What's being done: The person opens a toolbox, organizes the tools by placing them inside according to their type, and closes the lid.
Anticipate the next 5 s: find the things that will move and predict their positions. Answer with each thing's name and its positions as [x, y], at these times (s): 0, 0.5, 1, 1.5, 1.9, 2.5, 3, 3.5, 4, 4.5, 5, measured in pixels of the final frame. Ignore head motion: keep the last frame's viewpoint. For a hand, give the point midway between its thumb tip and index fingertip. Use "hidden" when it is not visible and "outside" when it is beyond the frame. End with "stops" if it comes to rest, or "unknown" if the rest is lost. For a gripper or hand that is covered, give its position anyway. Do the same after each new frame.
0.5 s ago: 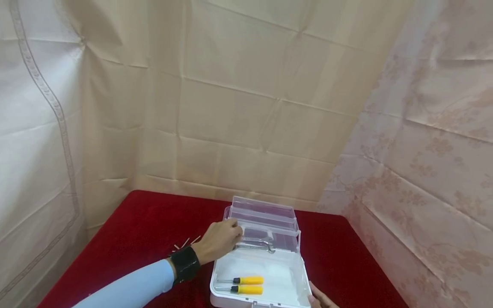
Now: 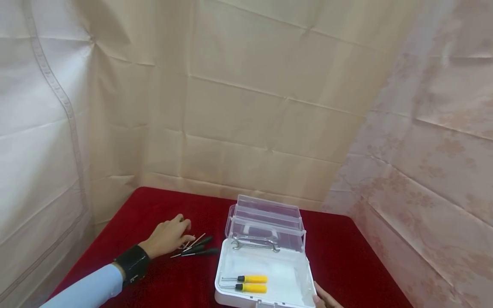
black-handled screwdriver: [191, 251] [191, 251] [191, 250] [190, 247] [192, 241] [192, 238] [191, 235] [192, 234] [193, 231] [196, 227] [199, 225]
left hand: [193, 236] [180, 252] [180, 255] [178, 250] [179, 247] [180, 245] [181, 242] [182, 242] [184, 238] [187, 235] [190, 232]

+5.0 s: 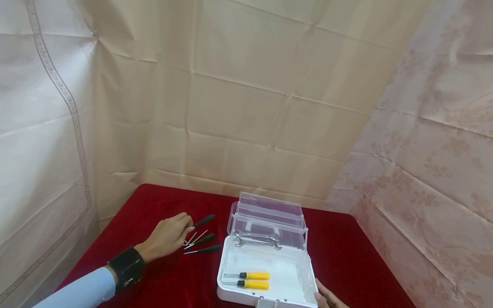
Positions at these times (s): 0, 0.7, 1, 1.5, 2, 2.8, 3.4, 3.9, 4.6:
black-handled screwdriver: [201, 222] [208, 220] [212, 218] [215, 219] [219, 218] [225, 215] [233, 212] [238, 211] [243, 211]
left hand: [193, 229] [199, 226] [203, 225] [206, 226] [210, 225] [217, 221] [224, 217] [230, 215] [237, 212]

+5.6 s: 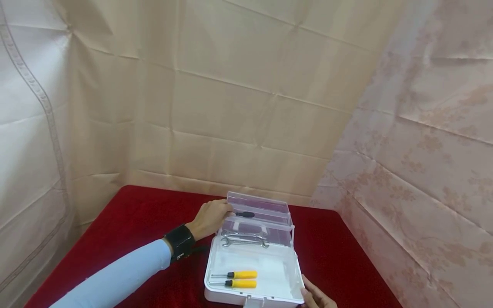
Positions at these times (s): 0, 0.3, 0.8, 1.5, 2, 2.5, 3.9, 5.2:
black-handled screwdriver: [196, 250] [196, 250] [196, 250] [190, 246] [190, 247] [190, 250] [183, 230] [186, 224]
left hand: [236, 214] [228, 212] [174, 250] [175, 244] [179, 248] [178, 251] [170, 238] [176, 232]

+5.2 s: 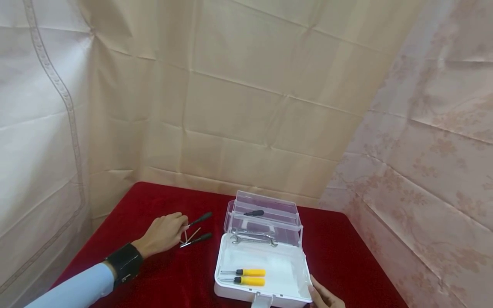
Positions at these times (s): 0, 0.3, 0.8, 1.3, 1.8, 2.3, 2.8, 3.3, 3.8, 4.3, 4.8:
black-handled screwdriver: [198, 221] [200, 219] [204, 216] [207, 213] [209, 211] [210, 209] [214, 208] [219, 206] [227, 206] [235, 208] [240, 207]
left hand: [187, 229] [189, 227] [193, 224] [196, 222] [198, 219] [199, 218] [203, 216] [209, 214] [216, 214] [225, 214] [231, 212]

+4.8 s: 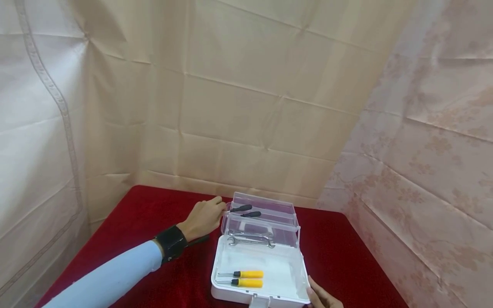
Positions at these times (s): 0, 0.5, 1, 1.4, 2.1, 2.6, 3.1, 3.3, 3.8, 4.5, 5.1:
black-handled screwdriver: [237, 209] [243, 210] [248, 212] stops
black-handled screwdriver: [196, 242] [196, 242] [196, 242] [196, 242] [196, 242] [196, 242] [194, 247] [192, 244] [190, 239] [193, 227] [195, 223]
left hand: [228, 214] [235, 212] [240, 213] [246, 215] [211, 223] [185, 247] [184, 250] [183, 245] [177, 242] [182, 233] [185, 228]

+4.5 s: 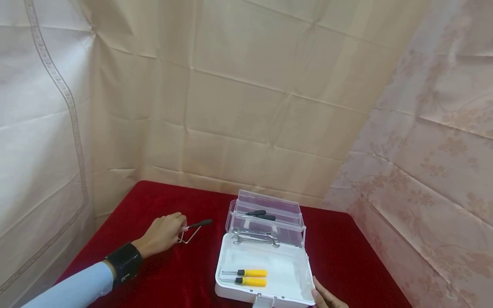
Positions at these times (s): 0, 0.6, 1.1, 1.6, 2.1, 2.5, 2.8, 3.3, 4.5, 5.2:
black-handled screwdriver: [197, 225] [200, 221] [204, 216] [211, 212] [215, 212] [219, 210] [223, 210] [228, 211] [250, 213] [263, 211]
left hand: [186, 230] [189, 226] [194, 222] [200, 219] [204, 218] [208, 216] [211, 216] [216, 216] [239, 216] [251, 214]

